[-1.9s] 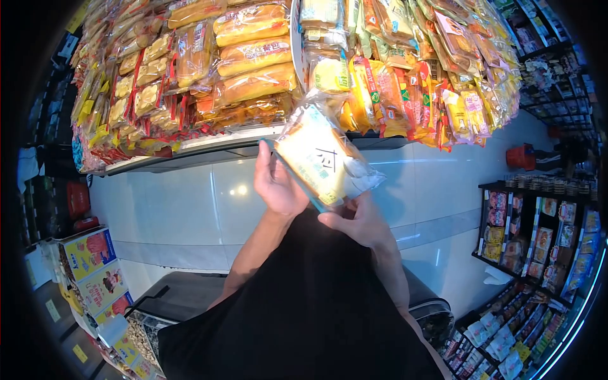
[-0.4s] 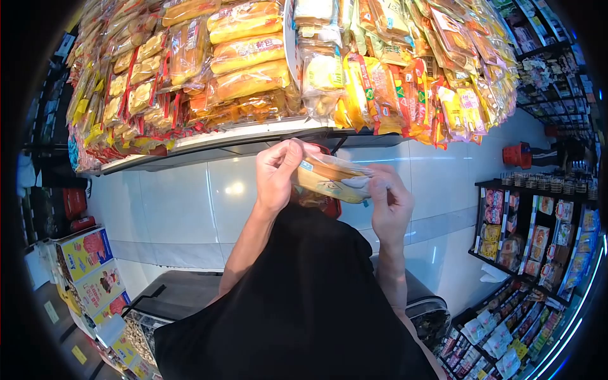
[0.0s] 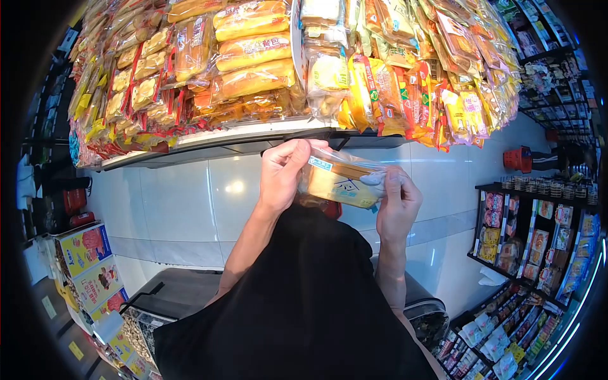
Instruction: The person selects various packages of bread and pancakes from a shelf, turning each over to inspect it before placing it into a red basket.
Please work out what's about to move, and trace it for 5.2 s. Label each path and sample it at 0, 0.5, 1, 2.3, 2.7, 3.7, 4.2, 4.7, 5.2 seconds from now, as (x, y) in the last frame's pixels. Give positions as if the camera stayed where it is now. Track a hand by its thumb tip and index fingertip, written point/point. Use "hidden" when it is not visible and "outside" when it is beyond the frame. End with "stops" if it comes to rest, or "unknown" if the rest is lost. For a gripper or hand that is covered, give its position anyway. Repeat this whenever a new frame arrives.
clear and blue sandwich bread package: (342, 180) (341, 181) (354, 174) (354, 175) (359, 179) (331, 181) (333, 194) (303, 178) (302, 181)
left hand: (305, 143)/(323, 147) (306, 140)/(315, 143) (318, 166)/(321, 162) (313, 160)/(315, 159) (329, 178)/(335, 169) (318, 165)/(323, 168) (248, 189)/(243, 195) (221, 201)/(217, 203) (222, 209)/(220, 209)
right hand: (392, 173)/(380, 169) (390, 173)/(372, 176) (408, 167)/(391, 167) (406, 168)/(388, 169) (414, 173)/(396, 169) (358, 193)/(359, 187) (336, 196)/(337, 197) (307, 181)/(311, 183) (293, 187)/(294, 186)

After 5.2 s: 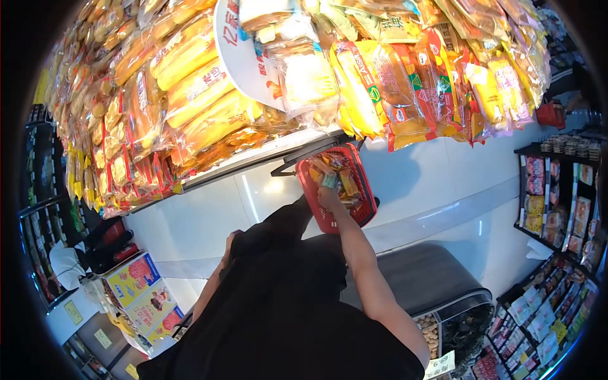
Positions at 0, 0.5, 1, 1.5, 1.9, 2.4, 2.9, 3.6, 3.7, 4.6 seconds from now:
clear and blue sandwich bread package: outside outside outside outside outside (325, 161) (314, 169) (325, 174) (327, 174) (321, 172)
left hand: (246, 236)/(246, 236) (271, 202)/(271, 205) (264, 199)/(262, 209) (257, 196)/(260, 205) (261, 184)/(266, 201) (198, 248)/(214, 138) (212, 192)/(227, 153) (228, 190)/(258, 161) (229, 191)/(259, 159) (213, 220)/(244, 156)
right hand: (317, 196)/(318, 195) (353, 208)/(350, 207) (294, 140)/(305, 142) outside outside (328, 248)/(331, 214) (291, 245)/(292, 202) (295, 255)/(314, 192) (295, 255)/(316, 192) (358, 235)/(350, 229)

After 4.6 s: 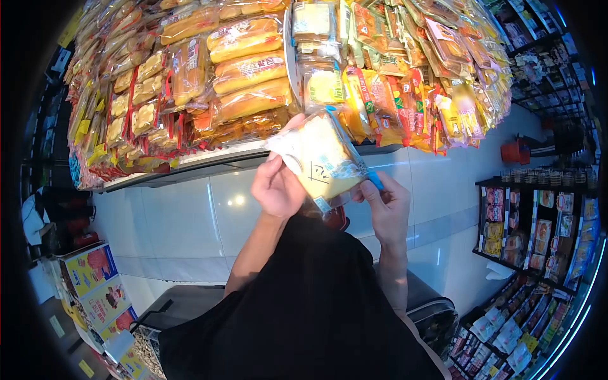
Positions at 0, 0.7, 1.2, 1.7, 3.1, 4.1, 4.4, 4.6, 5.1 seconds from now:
clear and blue sandwich bread package: (321, 160) (336, 171) (333, 171) (333, 186) (328, 179) (324, 180) (323, 183) (320, 188) (320, 188)
left hand: (268, 151)/(297, 116) (312, 149)/(312, 137) (301, 141)/(300, 147) (294, 140)/(295, 148) (312, 193)/(311, 196) (228, 222)/(227, 220) (233, 219)/(231, 221) (235, 213)/(234, 216) (247, 196)/(247, 203)
right hand: (365, 183)/(357, 182) (379, 193)/(368, 180) (376, 188)/(373, 179) (376, 180)/(371, 178) (349, 190)/(342, 194) (327, 188)/(329, 185) (321, 190)/(321, 188) (324, 204)/(326, 204) (322, 179)/(325, 180)

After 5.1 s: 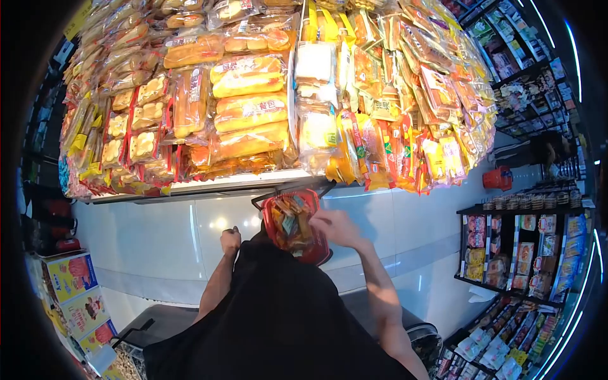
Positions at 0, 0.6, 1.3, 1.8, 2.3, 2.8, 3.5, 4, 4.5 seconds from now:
green-backed orange snack package: (388, 76) (388, 76) (387, 82) (314, 175) (313, 180) (332, 185) (335, 192) stops
left hand: (236, 227)/(235, 233) (225, 235)/(222, 240) (241, 203)/(235, 219) (287, 181)/(290, 162) (289, 183)/(289, 160) (292, 181)/(307, 176) (296, 189)/(306, 195) (296, 192)/(307, 194) (291, 195)/(303, 196)
right hand: (314, 221)/(316, 221) (363, 88)/(371, 92) (404, 87)/(400, 94) (367, 180)/(357, 183) (325, 198)/(345, 176) (353, 200)/(362, 181) (345, 207)/(360, 182) (345, 213)/(359, 185) (342, 216)/(359, 187)

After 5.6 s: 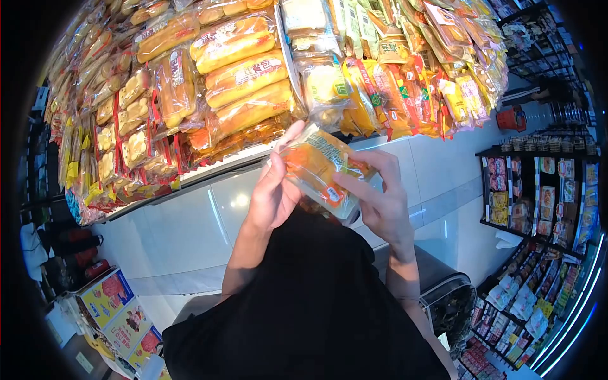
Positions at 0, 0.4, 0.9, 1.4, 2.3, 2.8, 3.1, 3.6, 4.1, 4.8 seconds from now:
green-backed orange snack package: (325, 169) (315, 169) (321, 179) (350, 201) (308, 227) (245, 227) (227, 226) (238, 218) (250, 230) (310, 218)
left hand: (274, 148)/(300, 126) (288, 170)/(288, 131) (295, 194)/(295, 180) (253, 241)/(248, 234) (373, 367)/(389, 358) (253, 370)/(271, 357) (225, 368)/(237, 352) outside outside/(271, 372) (204, 256)/(198, 257)
right hand: (359, 190)/(340, 175) (352, 174)/(349, 153) (338, 189)/(338, 179) (350, 218)/(350, 213) (306, 232)/(306, 227) (248, 238)/(249, 233) (231, 239)/(233, 235) (234, 231)/(237, 227) (235, 232)/(238, 227) (307, 226)/(311, 225)

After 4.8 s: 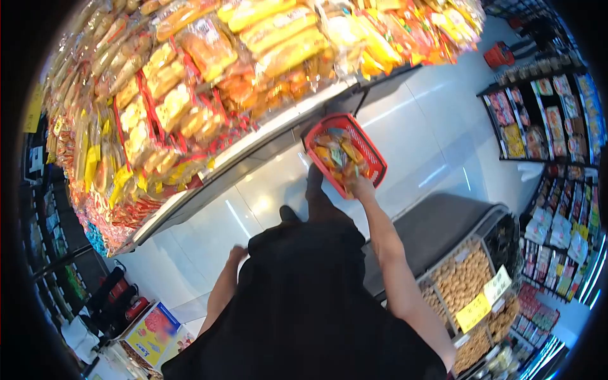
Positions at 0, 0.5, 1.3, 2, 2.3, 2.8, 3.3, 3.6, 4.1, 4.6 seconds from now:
green-backed orange snack package: (351, 174) (351, 161) (330, 141) hidden hidden hidden hidden hidden hidden hidden
pair of yellow pancake packages: hidden (90, 154) (90, 154) (90, 154) (90, 154) (93, 150) (85, 91) (237, 41) (363, 137) (364, 168)
left hand: (249, 249)/(242, 253) (259, 215)/(256, 217) (260, 211)/(258, 209) (260, 196)/(259, 198) (254, 202)/(253, 203) (249, 205)/(251, 204) (245, 204)/(247, 203) (247, 202)/(248, 203) (232, 208)/(234, 206) (230, 235)/(229, 233)
right hand: (351, 182)/(354, 181) (354, 166)/(359, 163) (328, 155)/(328, 153) (283, 112)/(274, 105) (160, 130)/(146, 123) (94, 141)/(82, 155) unknown

